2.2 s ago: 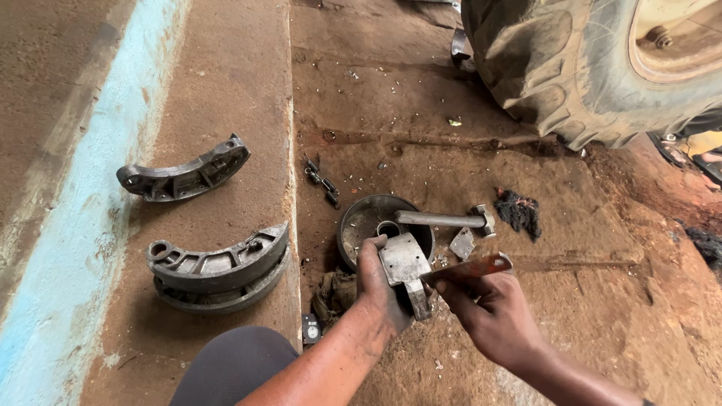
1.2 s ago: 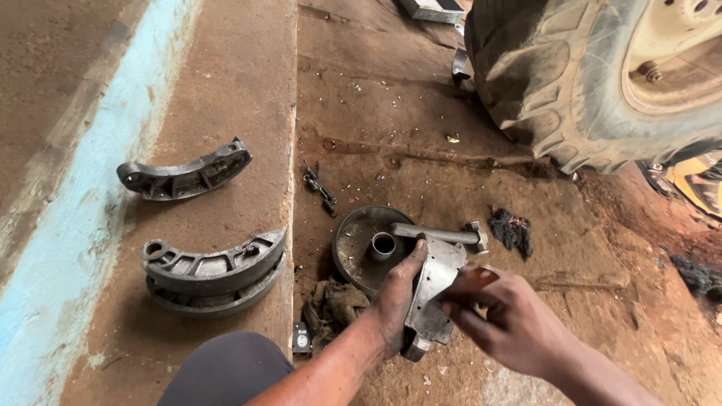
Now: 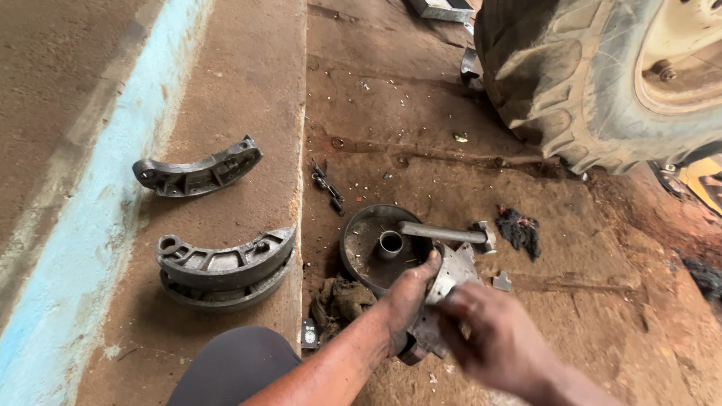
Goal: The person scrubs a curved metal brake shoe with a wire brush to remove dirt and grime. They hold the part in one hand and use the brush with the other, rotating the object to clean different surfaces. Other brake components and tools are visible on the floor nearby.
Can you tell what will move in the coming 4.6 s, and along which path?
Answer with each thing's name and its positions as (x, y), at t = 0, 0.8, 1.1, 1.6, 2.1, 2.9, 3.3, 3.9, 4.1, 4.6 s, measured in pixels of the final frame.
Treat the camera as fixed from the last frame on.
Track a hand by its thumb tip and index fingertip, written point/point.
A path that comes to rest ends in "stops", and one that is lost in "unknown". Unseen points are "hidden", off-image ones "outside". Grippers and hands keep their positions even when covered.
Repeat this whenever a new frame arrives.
flat rusty metal scraper blade: (460, 311) (469, 285) (464, 333) (462, 315) (498, 258) (503, 259) (508, 253) (510, 254) (504, 251) (513, 257)
left hand: (431, 253)/(463, 289) (436, 248)/(460, 271) (437, 250)/(474, 287) (428, 245)/(468, 280) (435, 241)/(445, 256) (421, 241)/(459, 263) (422, 249)/(416, 298) (422, 254)/(429, 292) (419, 253)/(428, 290) (418, 256)/(437, 289)
right hand: (438, 318)/(427, 316) (455, 294)/(444, 295) (444, 333)/(441, 328) (447, 320)/(442, 318) (483, 280)/(468, 275) (479, 274)/(471, 277) (479, 261)/(474, 267) (477, 259)/(473, 274) (470, 259)/(463, 274) (480, 259)/(472, 266)

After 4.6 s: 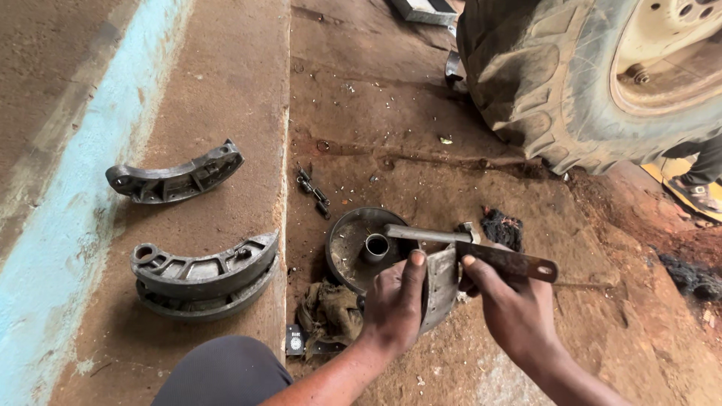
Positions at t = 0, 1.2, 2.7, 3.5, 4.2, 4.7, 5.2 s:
curved metal brake shoe: (440, 289) (428, 295) (418, 297) (416, 293) (409, 293) (397, 291) (391, 287)
flat rusty metal scraper blade: (507, 261) (460, 298) (456, 299) (469, 289) (453, 302) (454, 295) (431, 322)
left hand: (410, 262)/(430, 293) (402, 248)/(399, 297) (395, 232)/(440, 257) (377, 240)/(388, 234) (365, 241)/(375, 240) (342, 245)/(380, 250) (328, 254)/(374, 253)
right hand: (473, 263)/(466, 270) (438, 310)/(430, 313) (440, 309)/(430, 303) (443, 294)/(437, 297) (424, 311)/(412, 303) (434, 305)/(427, 307) (425, 334)/(403, 322)

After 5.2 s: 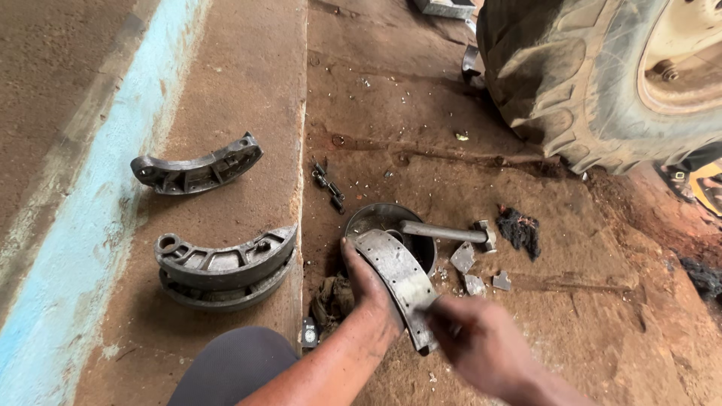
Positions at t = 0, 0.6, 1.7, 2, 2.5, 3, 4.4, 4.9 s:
curved metal brake shoe: (403, 284) (429, 284) (449, 283) (440, 280) stops
flat rusty metal scraper blade: (444, 320) (492, 294) (491, 296) (486, 297) (485, 279) (481, 283) (458, 295) (459, 314)
left hand: (342, 250)/(387, 250) (414, 233)/(430, 256) (430, 244)/(452, 250) (422, 239)/(454, 256) (429, 241)/(455, 253) (433, 243)/(459, 258) (437, 241)/(461, 255) (432, 244)/(458, 251)
right hand: (438, 332)/(416, 319) (460, 296)/(456, 293) (476, 306)/(466, 294) (472, 308)/(463, 300) (470, 282)/(469, 277) (472, 284)/(465, 290) (450, 299)/(442, 298) (449, 320)/(433, 309)

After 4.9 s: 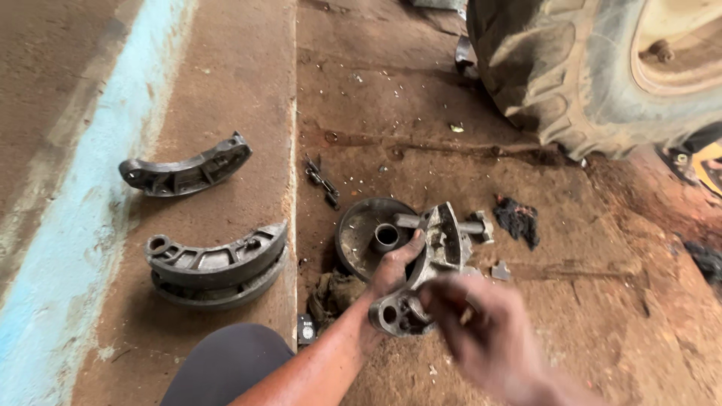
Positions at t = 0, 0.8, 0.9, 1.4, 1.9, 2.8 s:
flat rusty metal scraper blade: (442, 298) (443, 288) (433, 295) (450, 301) (454, 285) (452, 301)
left hand: (418, 232)/(445, 238) (415, 228)/(445, 239) (417, 229)/(446, 237) (409, 218)/(439, 222) (404, 214)/(435, 225) (416, 224)/(444, 237)
right hand: (432, 304)/(417, 295) (433, 292)/(423, 292) (426, 298)/(414, 301) (438, 306)/(426, 296) (449, 293)/(442, 277) (440, 312)/(428, 309)

